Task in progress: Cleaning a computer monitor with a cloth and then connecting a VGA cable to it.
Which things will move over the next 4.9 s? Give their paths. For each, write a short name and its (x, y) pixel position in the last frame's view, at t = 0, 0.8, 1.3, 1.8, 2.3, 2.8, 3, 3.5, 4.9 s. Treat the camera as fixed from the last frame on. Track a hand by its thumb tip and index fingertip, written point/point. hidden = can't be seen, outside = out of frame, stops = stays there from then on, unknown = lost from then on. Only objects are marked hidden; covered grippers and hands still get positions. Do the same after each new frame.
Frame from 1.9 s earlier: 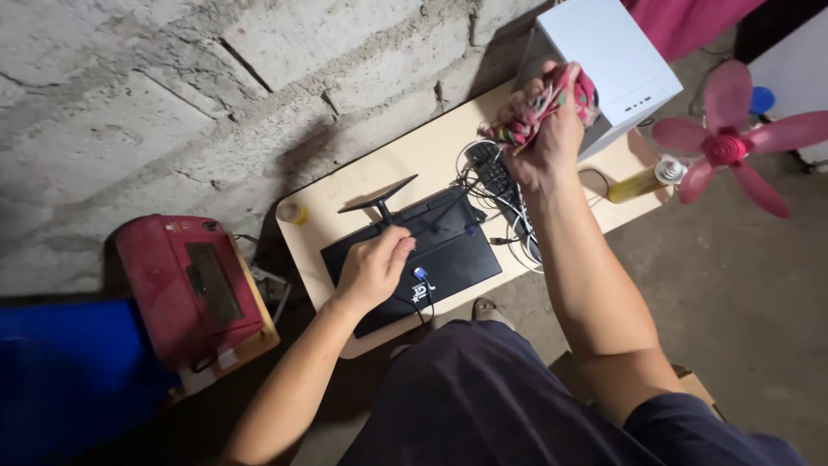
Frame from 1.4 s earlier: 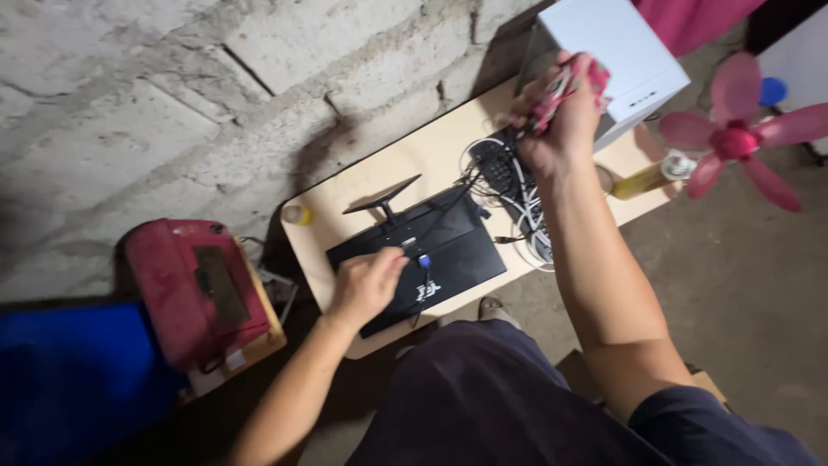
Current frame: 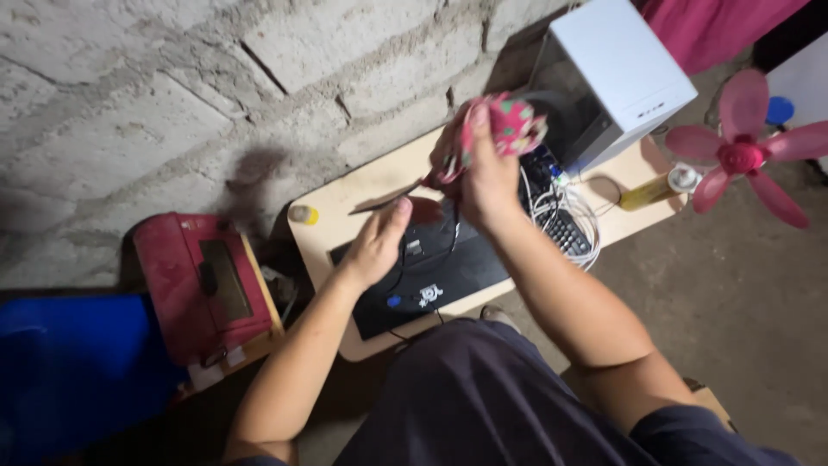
pink floral cloth: (495, 129) (585, 61) (473, 131) (493, 128) (444, 150) (450, 172) (478, 152) (479, 147) (464, 161)
black VGA cable with blue plugs: (422, 185) (464, 167) (490, 78) (458, 177) (453, 105) (430, 139) (446, 133) (450, 164) (429, 172)
left hand: (405, 203)/(428, 206) (405, 228)/(407, 228) (421, 185)/(391, 148) (430, 209)/(427, 198) (414, 170)/(422, 161) (399, 166)/(403, 160) (408, 174)/(411, 168) (434, 191)/(425, 191) (403, 161)/(404, 159)
right hand: (481, 107)/(459, 123) (623, 16)/(583, 40) (472, 108)/(450, 115) (567, 55)/(517, 60) (471, 139)/(437, 135) (480, 137)/(438, 148) (524, 126)/(469, 110) (484, 119)/(479, 123) (453, 168)/(441, 148)

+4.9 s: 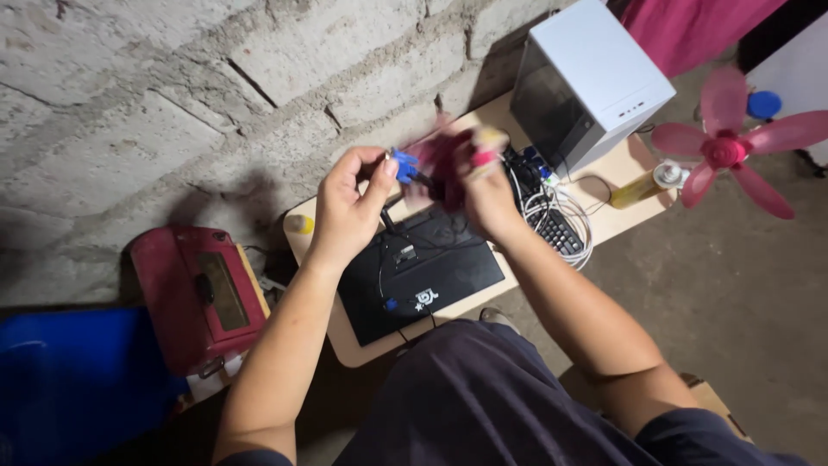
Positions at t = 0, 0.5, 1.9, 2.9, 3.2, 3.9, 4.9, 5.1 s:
pink floral cloth: (453, 162) (445, 212) (484, 192) stops
black VGA cable with blue plugs: (417, 175) (397, 166) (375, 199) (339, 191) (339, 202) (338, 205) (348, 219) (347, 217)
left hand: (390, 165)/(391, 162) (359, 150)/(356, 146) (371, 222)/(365, 221) (358, 229)/(350, 226) (355, 240)/(351, 237) (344, 211)/(340, 210) (349, 216)/(346, 220) (349, 215)/(347, 220)
right hand: (441, 170)/(429, 150) (436, 227)/(442, 189) (374, 201)/(374, 201) (339, 193)/(339, 192) (338, 209)/(336, 208) (349, 209)/(342, 204) (369, 241)/(361, 223) (368, 241)/(361, 223)

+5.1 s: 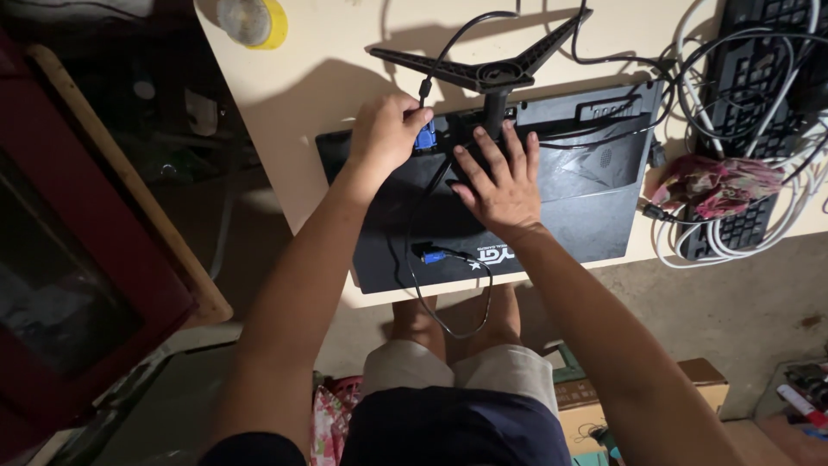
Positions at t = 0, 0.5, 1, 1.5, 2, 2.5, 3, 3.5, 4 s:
right hand: (453, 187)/(457, 151) (453, 188)/(457, 151) (464, 218)/(458, 155) (468, 220)/(458, 153) (469, 219)/(460, 153) (477, 222)/(456, 161) stops

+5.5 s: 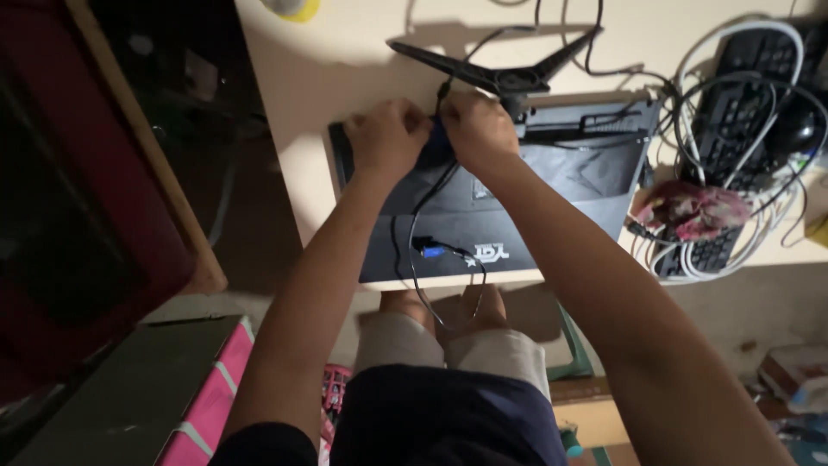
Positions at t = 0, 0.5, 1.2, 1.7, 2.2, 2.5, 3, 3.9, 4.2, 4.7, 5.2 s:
left hand: (426, 117)/(414, 117) (430, 123)/(413, 124) (426, 121)/(421, 121) (432, 124)/(423, 115) (436, 124)/(420, 125) (433, 123)/(421, 124) (436, 131)/(423, 132) (439, 128)/(424, 128) (437, 130)/(425, 132) stops
right hand: (447, 113)/(446, 109) (450, 116)/(455, 113) (447, 116)/(452, 110) (451, 114)/(452, 111) (449, 116)/(455, 113) (449, 119)/(453, 115) (449, 122)/(458, 120) (452, 123)/(456, 116) (453, 128)/(457, 122) stops

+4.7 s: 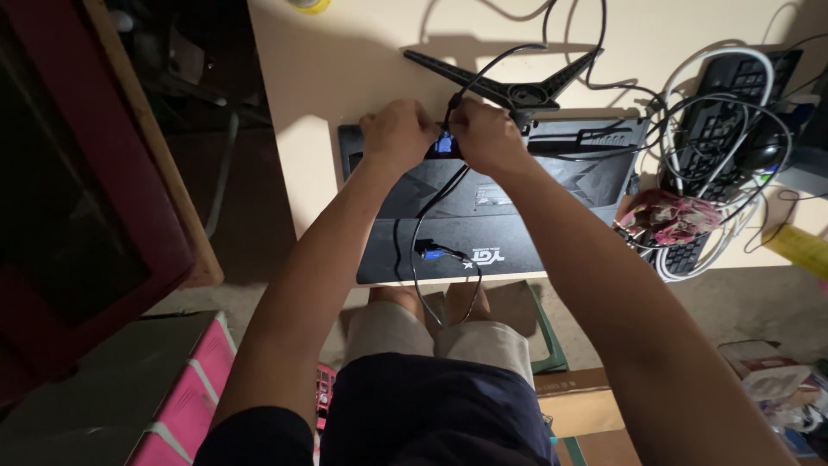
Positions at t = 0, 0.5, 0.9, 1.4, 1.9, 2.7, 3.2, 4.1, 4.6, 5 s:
black VGA cable with blue plugs: (445, 126) (446, 125) (448, 124) (449, 121) (448, 125) (447, 125) (448, 121) (439, 114) (429, 111) (423, 113)
left hand: (435, 128)/(426, 129) (433, 129)/(426, 128) (437, 128)/(429, 128) (439, 123)/(422, 122) (438, 127)/(428, 126) (437, 131)/(430, 131) (453, 114)/(439, 110) (439, 118)/(419, 121) (388, 115)/(380, 105) (400, 160)/(374, 133)
right hand: (454, 126)/(457, 122) (453, 126)/(460, 123) (458, 120)/(461, 120) (448, 122)/(458, 137) (451, 123)/(456, 135) (455, 124)/(455, 137) (472, 124)/(466, 115) (480, 193)/(496, 157) (430, 102)/(419, 91) (420, 100)/(416, 107)

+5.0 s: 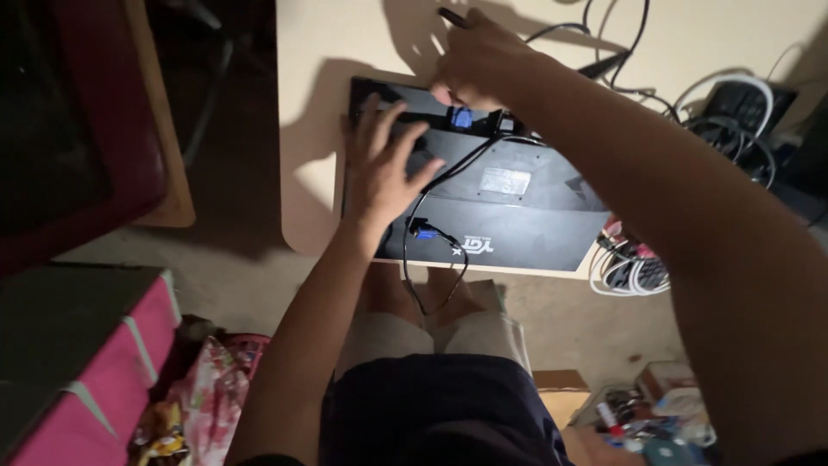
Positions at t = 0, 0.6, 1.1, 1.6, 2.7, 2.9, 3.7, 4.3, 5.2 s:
left hand: (434, 156)/(415, 125) (442, 154)/(430, 124) (440, 146)/(430, 122) (434, 137)/(431, 122) (435, 135)/(430, 124) (435, 135)/(430, 124) (447, 145)/(437, 125) stops
right hand: (461, 98)/(456, 104) (460, 101)/(459, 101) (464, 98)/(457, 99) (479, 100)/(461, 94) (484, 106)/(453, 103) (504, 116)/(457, 107) (451, 107)/(447, 104) (449, 107)/(450, 96) (455, 106)/(439, 106)

